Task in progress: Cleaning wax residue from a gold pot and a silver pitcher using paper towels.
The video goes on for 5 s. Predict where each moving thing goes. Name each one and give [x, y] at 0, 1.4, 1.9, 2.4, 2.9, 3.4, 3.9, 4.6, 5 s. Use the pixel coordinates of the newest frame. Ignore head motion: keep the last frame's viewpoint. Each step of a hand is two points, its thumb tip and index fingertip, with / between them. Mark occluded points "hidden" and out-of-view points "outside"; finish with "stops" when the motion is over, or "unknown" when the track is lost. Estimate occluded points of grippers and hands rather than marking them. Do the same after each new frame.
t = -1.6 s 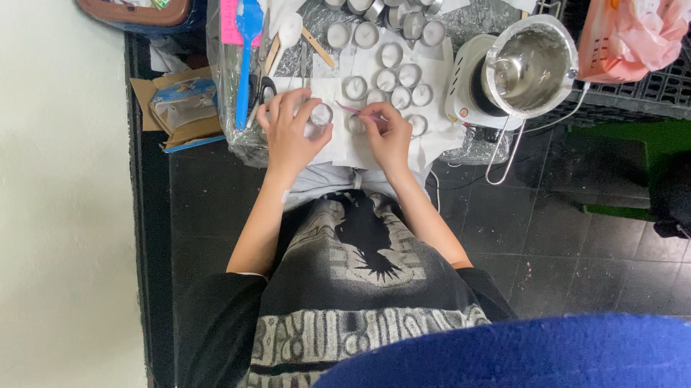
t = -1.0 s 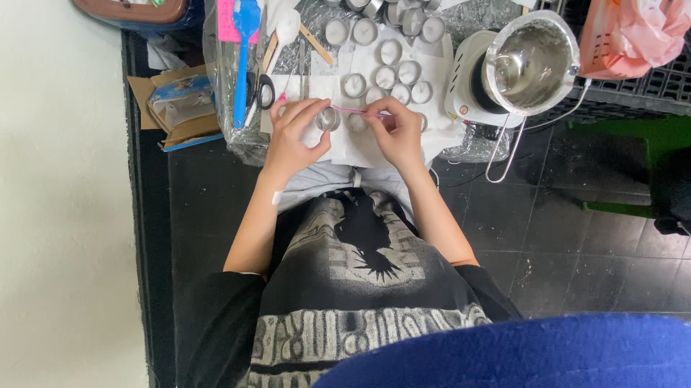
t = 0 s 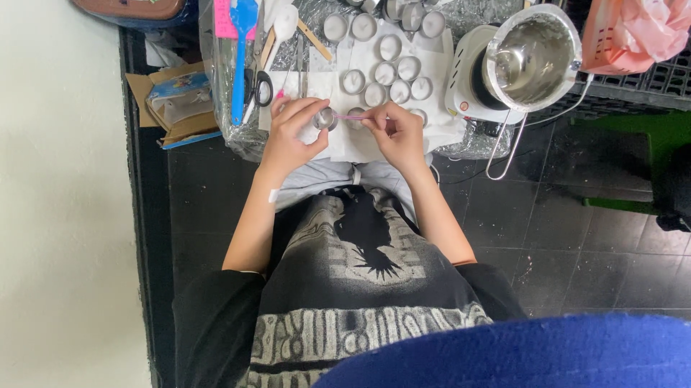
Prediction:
pink tweezers: [358, 117] [360, 124] [359, 119] [362, 120] [364, 124] [364, 127] [370, 116] [384, 118] [375, 127]
left hand: [324, 132]/[326, 105] [341, 131]/[324, 106] [342, 136]/[325, 112] [334, 132]/[319, 111] [339, 127]/[320, 104] [341, 128]/[320, 104] [344, 135]/[324, 107] stops
right hand: [366, 121]/[383, 127] [370, 127]/[391, 136] [370, 122]/[392, 137] [374, 127]/[389, 140] [366, 128]/[369, 119] [365, 131]/[366, 124] [373, 120]/[372, 113] [382, 124]/[386, 114] [376, 128]/[379, 124]

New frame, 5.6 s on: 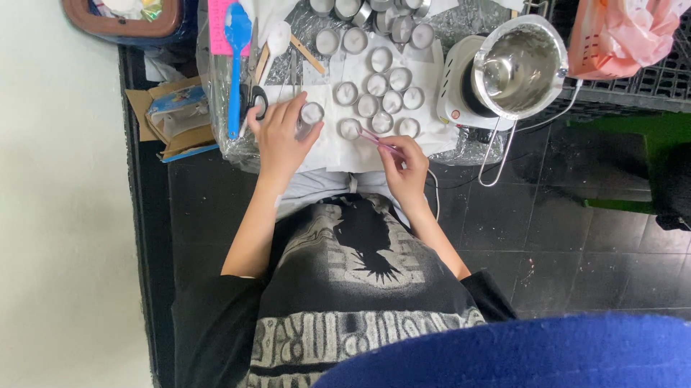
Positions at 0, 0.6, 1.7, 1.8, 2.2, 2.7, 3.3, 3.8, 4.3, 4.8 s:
pink tweezers: [381, 144] [385, 146] [383, 146] [381, 145] [380, 141] [396, 44] [386, 107] [378, 117] outside [361, 102]
tealight in metal cup: [311, 113] [314, 10] stops
tealight in metal cup: [349, 128] [349, 128] [349, 128] [349, 128] [352, 130] [370, 28] hidden hidden hidden hidden
tealight in metal cup: [366, 106] [366, 106] [366, 106] [366, 106] [366, 106] [366, 106] [366, 106] [361, 106] outside hidden
left hand: [321, 123]/[304, 95] [321, 29]/outside [334, 152]/[311, 110] [331, 151]/[307, 109] [319, 140]/[306, 110] [317, 147]/[307, 119] [315, 134]/[318, 128] [323, 139]/[319, 129] stops
right hand: [380, 147]/[383, 141] [386, 152]/[388, 146] [378, 147]/[377, 141] [376, 146]/[375, 141] [380, 140]/[379, 137] [403, 46]/[406, 47] [386, 105]/[387, 100] [373, 119]/[375, 113] outside [357, 104]/[356, 96]

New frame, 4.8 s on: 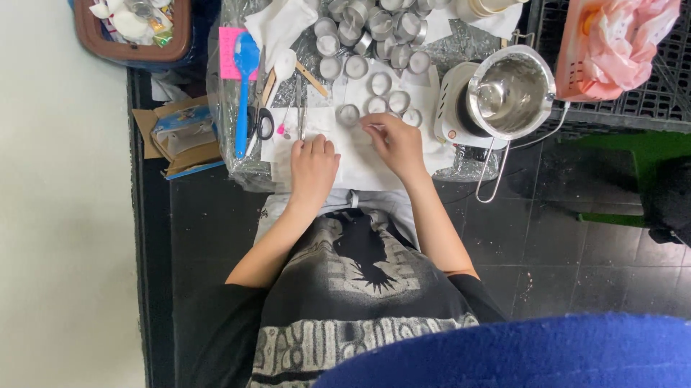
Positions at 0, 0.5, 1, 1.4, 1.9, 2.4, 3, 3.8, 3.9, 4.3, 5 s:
pink tweezers: [370, 125] [393, 99] [420, 76] [412, 131] [399, 119] [408, 108] [393, 105] [444, 46] [438, 54] [417, 82] [424, 129]
tealight in metal cup: [348, 115] [371, 84] hidden hidden hidden hidden hidden hidden hidden hidden hidden
tealight in metal cup: [377, 106] [377, 106] [377, 106] [377, 106] [377, 106] [377, 106] [377, 107] [384, 83] stops
right hand: [367, 127]/[365, 120] [390, 97]/[393, 95] [414, 75]/[417, 68] [406, 133]/[408, 126] [395, 121]/[400, 115] [404, 107]/[409, 105] [390, 110]/[393, 104] [441, 41]/[445, 40] [452, 9]/[456, 21] [415, 83]/[416, 77] [420, 128]/[422, 122]

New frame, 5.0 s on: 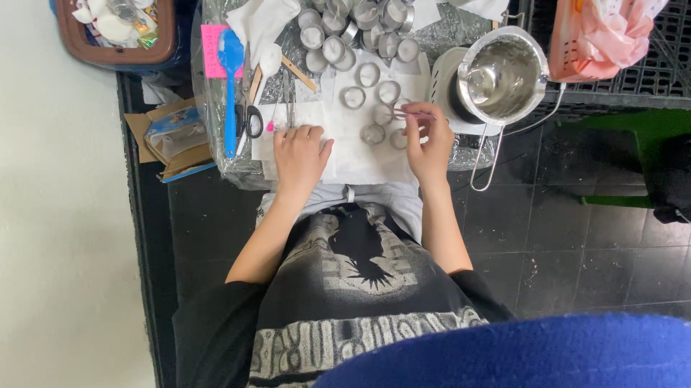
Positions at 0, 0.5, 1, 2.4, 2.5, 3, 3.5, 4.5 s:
pink tweezers: [413, 115] [411, 147] [405, 155] [403, 159] stops
tealight in metal cup: [368, 74] [368, 74] [368, 74] [334, 17] outside hidden hidden hidden
tealight in metal cup: [353, 97] [354, 101] [352, 58] hidden hidden hidden hidden hidden
left hand: [330, 142]/[320, 136] [361, 111]/[349, 90] [367, 78]/[359, 39] [341, 41]/[336, 8] [328, 12]/outside [388, 110]/[395, 77] [378, 97]/[372, 77] [372, 139]/[370, 106]
right hand: [409, 115]/[412, 108] [405, 148]/[408, 142] [404, 156]/[406, 150] [402, 159]/[404, 154] stops

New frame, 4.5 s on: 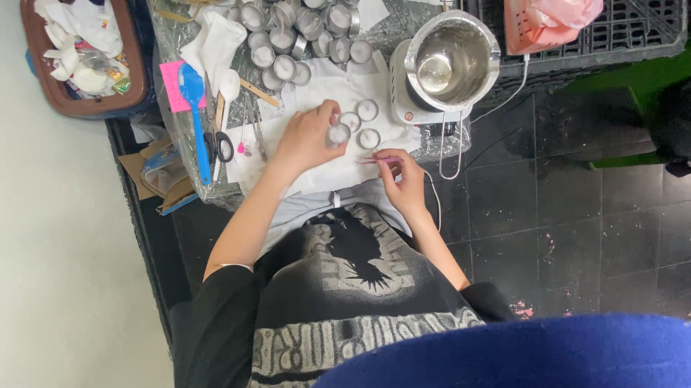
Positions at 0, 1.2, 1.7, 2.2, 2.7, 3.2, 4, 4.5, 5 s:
pink tweezers: [379, 161] [381, 163] [382, 160] [382, 162] [383, 161] [392, 157] [393, 155] [382, 155] [352, 128]
tealight in metal cup: [350, 121] [308, 25] hidden hidden hidden hidden hidden hidden hidden
left hand: [345, 145]/[336, 113] [314, 42]/outside [376, 130]/[377, 91] [377, 123]/[374, 101] unknown
right hand: [380, 161]/[381, 154] [383, 164]/[383, 157] [382, 162]/[384, 156] [382, 163]/[384, 157] [384, 163]/[384, 157] [391, 157]/[394, 150] [392, 158]/[394, 152] [382, 155]/[383, 150] [352, 132]/[353, 125]

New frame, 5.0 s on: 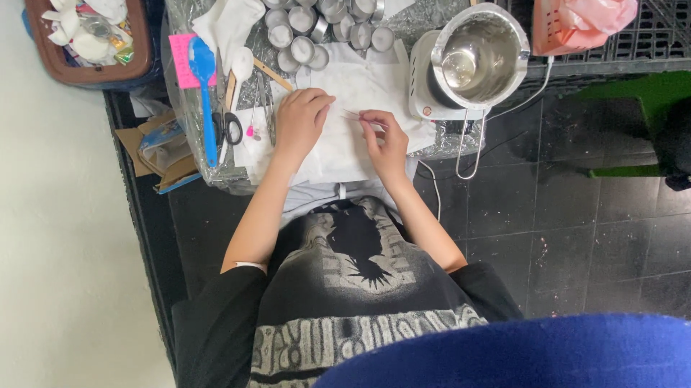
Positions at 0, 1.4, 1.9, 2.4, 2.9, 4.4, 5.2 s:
pink tweezers: [365, 120] [358, 112] [353, 114] [344, 120] [349, 120] [346, 107] [354, 102]
right hand: [364, 123]/[367, 116] [360, 116]/[360, 110] [357, 117]/[356, 112] [354, 130]/[348, 125] [357, 125]/[351, 120] [345, 107]/[351, 103] [346, 106]/[352, 103]

